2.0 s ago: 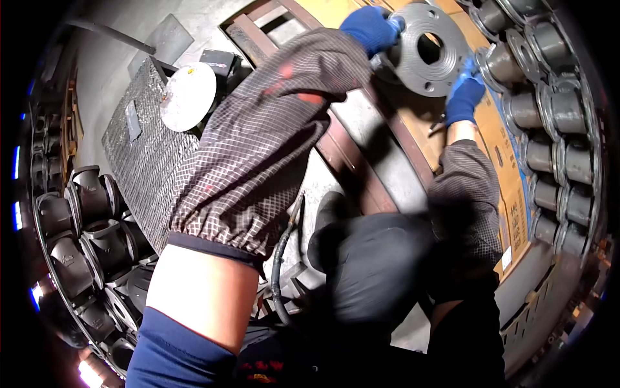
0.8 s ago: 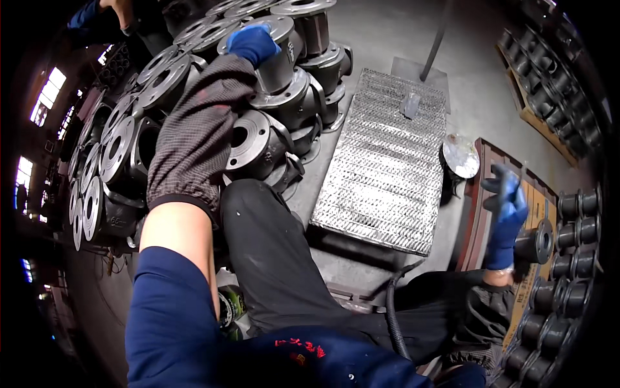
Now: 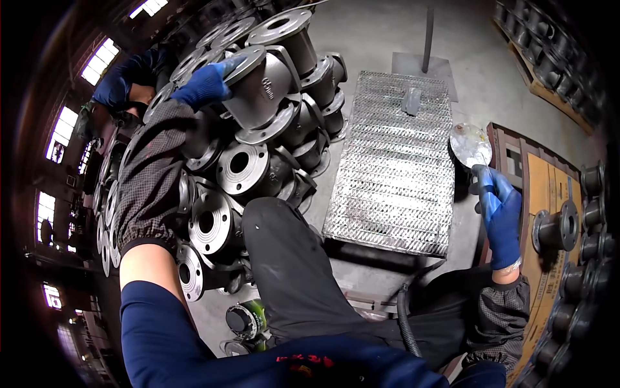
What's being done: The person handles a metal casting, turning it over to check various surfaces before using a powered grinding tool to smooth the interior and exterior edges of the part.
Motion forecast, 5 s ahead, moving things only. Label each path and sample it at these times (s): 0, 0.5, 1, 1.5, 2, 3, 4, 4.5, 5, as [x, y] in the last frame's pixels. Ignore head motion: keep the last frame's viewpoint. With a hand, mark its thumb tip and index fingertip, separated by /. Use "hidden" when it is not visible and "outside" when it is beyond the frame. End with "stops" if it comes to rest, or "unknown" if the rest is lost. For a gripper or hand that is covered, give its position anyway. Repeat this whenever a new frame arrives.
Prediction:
silver 65mm valve casting: [260, 92] [257, 102] [357, 154] [376, 188] [377, 193] [420, 218] [379, 215] [389, 216] [378, 223]
thin metal scraper tool: hidden hidden hidden hidden [482, 167] [461, 175] [438, 202] [481, 210] [449, 244]
left hand: [236, 91]/[242, 57] [246, 93]/[241, 73] [369, 180]/[389, 142] [404, 227]/[401, 181] [331, 151]/[329, 149] [419, 199]/[409, 200] [349, 162]/[349, 163] [384, 239]/[365, 184] [347, 213]/[337, 175]
right hand: [483, 175]/[479, 170] [467, 171]/[465, 170] [483, 175]/[480, 176] [491, 177]/[484, 185] [471, 161]/[456, 170] [455, 180]/[456, 174] [423, 191]/[413, 192] [489, 170]/[463, 177] [440, 204]/[431, 215]

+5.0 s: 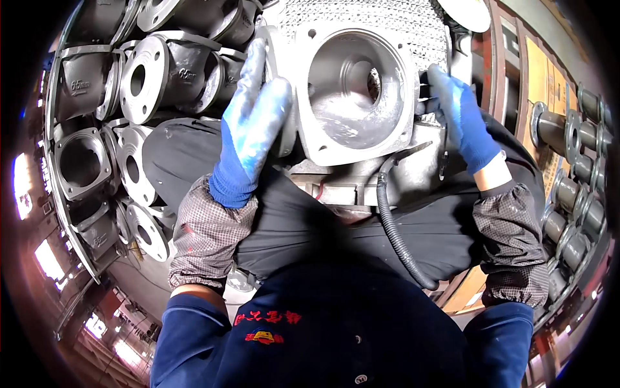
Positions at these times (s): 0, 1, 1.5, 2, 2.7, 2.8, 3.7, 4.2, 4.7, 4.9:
silver 65mm valve casting: [344, 95] [299, 84] [302, 57] [311, 73] [330, 56] [325, 58] [298, 88] [334, 67] [343, 63] [340, 70]
thin metal scraper tool: [448, 121] [394, 88] [394, 84] [392, 107] [397, 104] [391, 105] [390, 122] [407, 129] stops
left hand: [290, 94]/[258, 37] [228, 69]/[241, 57] [225, 41]/[241, 31] [231, 51]/[245, 39] [280, 59]/[270, 19] [279, 69]/[257, 23] [250, 97]/[249, 84] [268, 55]/[273, 27] [262, 35]/[292, 29] [264, 40]/[294, 39]
right hand: [432, 66]/[419, 81] [377, 53]/[374, 58] [376, 41]/[374, 46] [385, 53]/[366, 60] [404, 36]/[383, 39] [399, 44]/[377, 48] [380, 93]/[363, 100] [414, 56]/[389, 61] [425, 56]/[398, 66] [422, 65]/[396, 70]

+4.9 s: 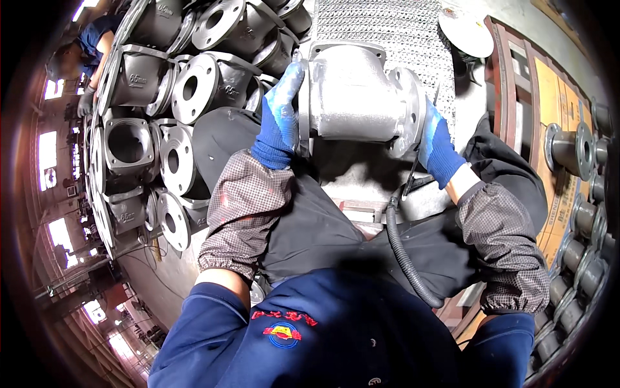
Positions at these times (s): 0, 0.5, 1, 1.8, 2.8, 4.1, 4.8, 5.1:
silver 65mm valve casting: [356, 97] [373, 97] [365, 91] [363, 86] [365, 88] [363, 85] [362, 85] [368, 84]
thin metal scraper tool: [418, 155] [423, 157] [438, 147] [381, 84] [480, 105] [486, 80] [470, 42] [458, 79]
left hand: [294, 68]/[317, 68] [325, 83]/[329, 51] [323, 64]/[326, 49] [339, 44]/[330, 36] [341, 47]/[328, 35] [342, 50]/[330, 36] [339, 53]/[334, 35] [337, 56]/[332, 38]
right hand: [428, 92]/[407, 98] [437, 89]/[419, 87] [439, 68]/[428, 73] [401, 97]/[382, 76] [400, 78]/[387, 68] [398, 72]/[383, 68] [385, 59]/[376, 56] [393, 46]/[386, 31]

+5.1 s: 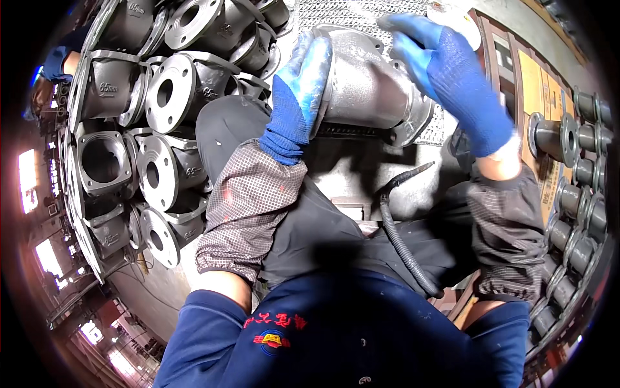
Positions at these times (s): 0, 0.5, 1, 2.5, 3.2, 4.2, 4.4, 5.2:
silver 65mm valve casting: [364, 83] [359, 83] [372, 89] [378, 84] [337, 95] [337, 96] [339, 98] [345, 71]
thin metal scraper tool: [459, 82] [431, 137] [405, 179] [458, 135] hidden hidden hidden [487, 99]
left hand: [333, 54]/[325, 34] [330, 61]/[325, 41] [329, 60]/[327, 31] [359, 100]/[319, 37] [255, 92]/[265, 76] [265, 79]/[285, 67] [267, 83]/[284, 73] [404, 179]/[387, 181]
right hand: [395, 45]/[385, 28] [339, 73]/[374, 30] [343, 120]/[389, 76] [454, 131]/[449, 137] [393, 112]/[387, 106] [404, 105]/[392, 101] [401, 111]/[392, 106] [475, 93]/[467, 83]

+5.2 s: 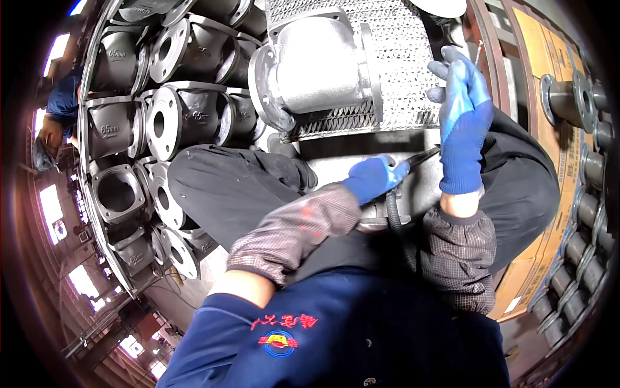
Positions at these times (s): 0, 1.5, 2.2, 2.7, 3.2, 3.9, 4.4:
silver 65mm valve casting: [316, 70] [316, 70] [316, 70] [316, 70] [316, 70] [323, 94] [333, 89]
thin metal scraper tool: [476, 64] hidden [370, 219] [397, 182] [427, 136] [357, 129] [309, 127]
grinder with flexible black hose: [411, 163] [315, 158] [370, 137] [369, 118] [417, 103] [415, 89] [289, 132]
left hand: [407, 168]/[392, 172] [273, 135]/[305, 121] [363, 106]/[377, 112] [366, 104]/[375, 94] [225, 48]/[239, 55] [264, 87]/[276, 70] [260, 89]/[279, 73]
right hand: [457, 60]/[450, 50] [318, 185]/[320, 168] [372, 142]/[348, 144] [362, 123]/[349, 134] [403, 85]/[390, 91] [398, 93]/[403, 78] [284, 134]/[281, 155]

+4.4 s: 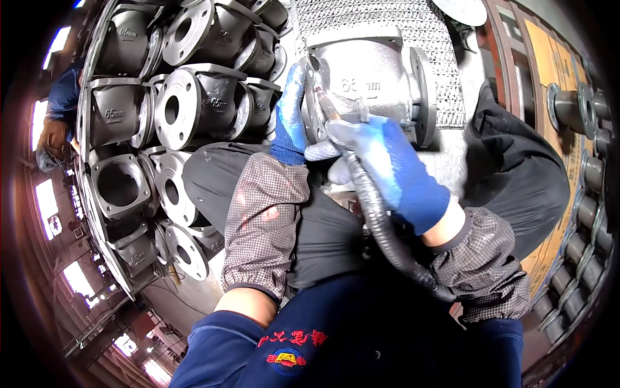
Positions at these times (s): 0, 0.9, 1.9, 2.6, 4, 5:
silver 65mm valve casting: [368, 83] [369, 79] [369, 79] [369, 79] [361, 72] [357, 72]
thin metal scraper tool: [363, 116] [350, 100] [347, 100] [347, 96] [424, 115] [427, 136]
grinder with flexible black hose: [335, 121] [326, 110] [323, 110] [320, 103] [383, 104] [430, 117]
left hand: [291, 76]/[310, 63] [296, 75]/[309, 59] [304, 79]/[311, 62] [302, 73]/[315, 61] [297, 55]/[319, 49] [440, 89]/[449, 104]
right hand: [337, 122]/[330, 144] [318, 119]/[315, 115] [320, 106]/[317, 121] [320, 118]/[327, 120] [393, 116]/[382, 107] [423, 149]/[432, 141]

